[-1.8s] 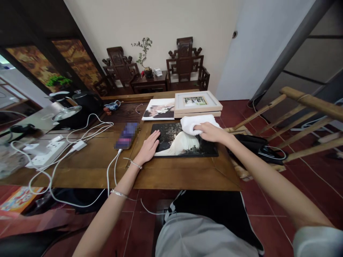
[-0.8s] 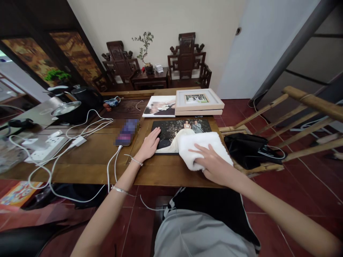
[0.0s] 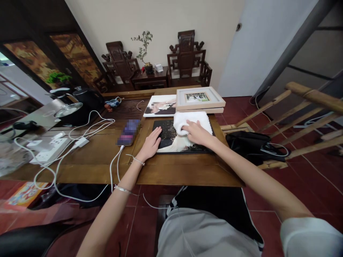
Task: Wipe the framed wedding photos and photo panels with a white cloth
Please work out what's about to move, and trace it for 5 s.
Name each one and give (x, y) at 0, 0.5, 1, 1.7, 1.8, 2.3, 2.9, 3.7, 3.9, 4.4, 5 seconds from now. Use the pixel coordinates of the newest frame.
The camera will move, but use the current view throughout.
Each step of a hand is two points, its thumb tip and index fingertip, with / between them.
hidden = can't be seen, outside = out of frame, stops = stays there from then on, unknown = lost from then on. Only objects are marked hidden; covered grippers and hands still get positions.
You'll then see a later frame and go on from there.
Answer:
folded white cloth: (192, 124) (193, 156) (181, 119) (184, 146) (184, 156) (180, 125) (179, 125) (183, 136) (179, 126) (177, 146) (172, 120)
right hand: (191, 133)/(181, 130) (191, 174)/(180, 173) (179, 126)/(170, 125) (179, 161)/(170, 158) (178, 173)/(170, 170) (176, 134)/(167, 133) (175, 136)/(165, 133) (180, 148)/(169, 145) (174, 136)/(165, 133) (179, 159)/(168, 163) (168, 128)/(159, 127)

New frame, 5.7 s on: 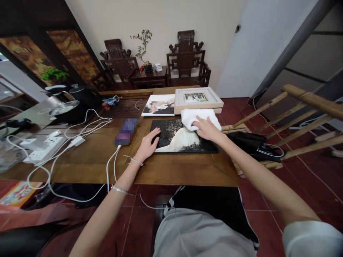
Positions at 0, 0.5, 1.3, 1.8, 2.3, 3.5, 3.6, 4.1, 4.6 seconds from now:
folded white cloth: (200, 120) (213, 149) (200, 121) (202, 132) (194, 149) (203, 143) (211, 138) (180, 122) (189, 124)
right hand: (200, 129)/(190, 125) (217, 168)/(204, 167) (203, 130)/(193, 130) (203, 146)/(190, 142) (196, 167)/(182, 164) (207, 160)/(194, 160) (213, 153)/(200, 151) (174, 132)/(165, 127) (186, 134)/(176, 129)

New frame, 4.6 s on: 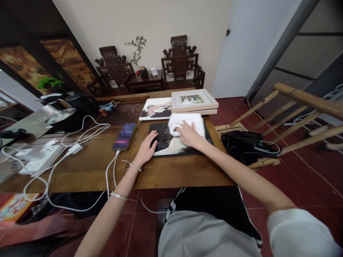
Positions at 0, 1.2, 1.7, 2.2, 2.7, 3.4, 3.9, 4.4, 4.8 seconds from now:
folded white cloth: (186, 126) (215, 61) (238, 107) (219, 126) (205, 140) (205, 143) (196, 124) (200, 136) (205, 151)
dark wedding photo panel with white back and stand: (180, 138) (190, 101) (185, 128) (177, 140) stops
left hand: (157, 141)/(159, 134) (156, 133)/(155, 127) (149, 132)/(156, 135) (152, 134)/(155, 138) (158, 138)/(149, 135) (159, 142)/(157, 134) (158, 141)/(156, 133) (156, 139)/(155, 132) (156, 139)/(156, 132)
right hand: (183, 135)/(173, 131) (197, 103)/(202, 89) (255, 102)/(240, 96) (224, 141)/(218, 144) (210, 154)/(196, 152) (207, 155)/(196, 156) (197, 133)/(186, 131) (202, 149)/(189, 147) (205, 165)/(194, 166)

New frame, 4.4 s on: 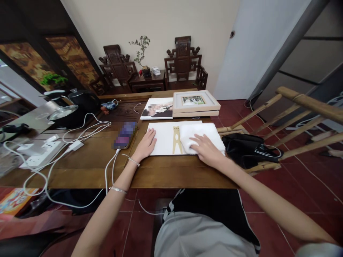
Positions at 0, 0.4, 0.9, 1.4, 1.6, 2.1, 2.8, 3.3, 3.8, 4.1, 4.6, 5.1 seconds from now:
folded white cloth: (201, 138) (205, 152) (195, 121) (202, 139) (205, 151) (193, 128) (185, 144) (183, 147) (175, 124) (172, 140) (173, 143) (169, 127)
left hand: (156, 139)/(156, 131) (156, 139)/(157, 131) (156, 139)/(157, 131) (157, 139)/(157, 132) (156, 139)/(157, 132) (156, 139)/(157, 131) (155, 138)/(156, 131) (155, 139)/(156, 131) (155, 139)/(156, 131) (155, 139)/(157, 130) (154, 139)/(156, 131) (148, 130)/(150, 125)
right hand: (202, 150)/(190, 148) (205, 167)/(194, 167) (196, 128)/(186, 127) (203, 152)/(191, 149) (208, 168)/(196, 167) (193, 139)/(181, 135) (180, 156)/(172, 154) (180, 159)/(171, 159) (172, 132)/(163, 131) (168, 153)/(160, 149) (169, 156)/(159, 152) (163, 135)/(156, 134)

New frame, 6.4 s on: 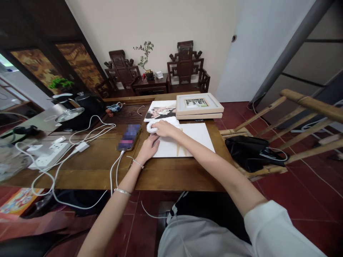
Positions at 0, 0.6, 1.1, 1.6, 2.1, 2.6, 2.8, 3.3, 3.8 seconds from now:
folded white cloth: (163, 125) (200, 126) (209, 155) (199, 125) (202, 135) (210, 156) (206, 145) (198, 122) (205, 145)
right hand: (158, 130)/(153, 131) (201, 136)/(191, 134) (214, 175)/(199, 174) (200, 133)/(190, 132) (202, 146)/(191, 142) (214, 175)/(196, 172) (207, 159)/(194, 156) (197, 130)/(187, 129) (207, 161)/(192, 156)

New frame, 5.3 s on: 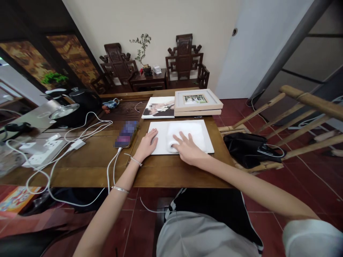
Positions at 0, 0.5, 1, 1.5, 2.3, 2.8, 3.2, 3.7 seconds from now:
folded white cloth: (186, 138) (187, 156) (180, 123) (178, 132) (176, 136) (173, 123) (176, 143) (176, 138)
right hand: (183, 150)/(173, 146) (186, 172)/(174, 170) (176, 132)/(168, 131) (174, 144)/(165, 140) (172, 145)/(163, 144) (168, 131)/(160, 129) (169, 158)/(162, 154) (173, 151)/(163, 148)

